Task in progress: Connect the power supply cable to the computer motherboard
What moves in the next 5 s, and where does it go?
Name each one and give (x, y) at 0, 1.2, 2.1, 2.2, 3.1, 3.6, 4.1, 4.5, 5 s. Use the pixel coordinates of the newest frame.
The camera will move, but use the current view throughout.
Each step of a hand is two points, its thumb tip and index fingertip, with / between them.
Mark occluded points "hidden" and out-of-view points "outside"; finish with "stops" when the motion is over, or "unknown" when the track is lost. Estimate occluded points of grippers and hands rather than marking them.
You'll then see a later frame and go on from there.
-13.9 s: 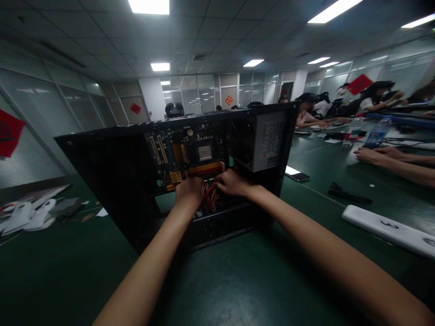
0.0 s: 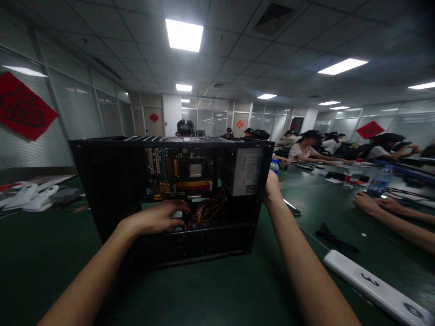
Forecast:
black open computer case: (177, 199) (190, 198) stops
multicolored power supply cable bundle: (203, 212) (199, 209) (203, 206) (204, 207) (202, 210) (213, 201) (200, 204) (201, 210) (203, 210)
left hand: (183, 222)/(190, 213) (171, 225)/(179, 216) (197, 212)/(193, 188) (198, 214)/(195, 185) (203, 231)/(196, 196) (197, 203)/(204, 193) (192, 196)/(195, 187) (197, 198)/(198, 193) (198, 201)/(199, 201)
right hand: (254, 161)/(252, 166) (196, 189)/(198, 195) (197, 195)/(202, 203) (198, 196)/(202, 203) (194, 220)/(197, 223) (202, 198)/(203, 203) (209, 201)/(198, 181) (210, 202)/(211, 202) (214, 203)/(212, 204)

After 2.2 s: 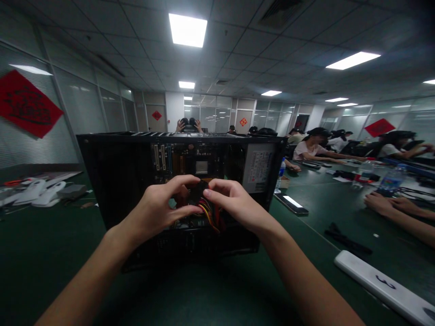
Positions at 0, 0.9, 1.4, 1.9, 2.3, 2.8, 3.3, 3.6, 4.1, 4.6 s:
multicolored power supply cable bundle: (207, 204) (205, 207) (216, 198) (202, 201) (203, 207) (205, 207) (206, 208) (206, 207) (205, 207) (203, 204)
left hand: (201, 211)/(197, 181) (206, 228)/(199, 192) (200, 200)/(207, 189) (194, 192)/(198, 183) (199, 195)/(201, 189) (200, 197)/(201, 198) stops
right hand: (201, 192)/(205, 200) (197, 217)/(200, 221) (205, 194)/(205, 199) (212, 198)/(200, 178) (212, 199)/(214, 199) (217, 200)/(215, 201) (217, 202)/(215, 203) (217, 203)/(215, 203) (215, 202)/(213, 203) (210, 198)/(209, 197)

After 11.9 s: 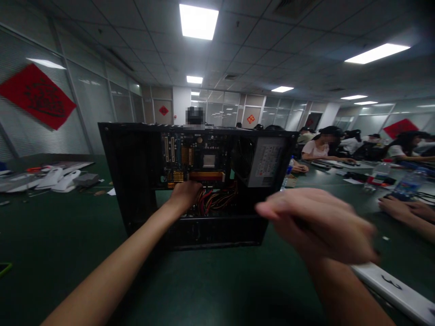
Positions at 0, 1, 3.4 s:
black open computer case: (197, 186) (197, 186) (113, 187)
multicolored power supply cable bundle: (207, 198) (207, 198) (144, 205)
left hand: (202, 191)/(202, 190) (204, 189)/(202, 192) (122, 201)/(122, 202)
right hand: (248, 213)/(239, 210) (218, 193)/(217, 195) (203, 189)/(193, 192)

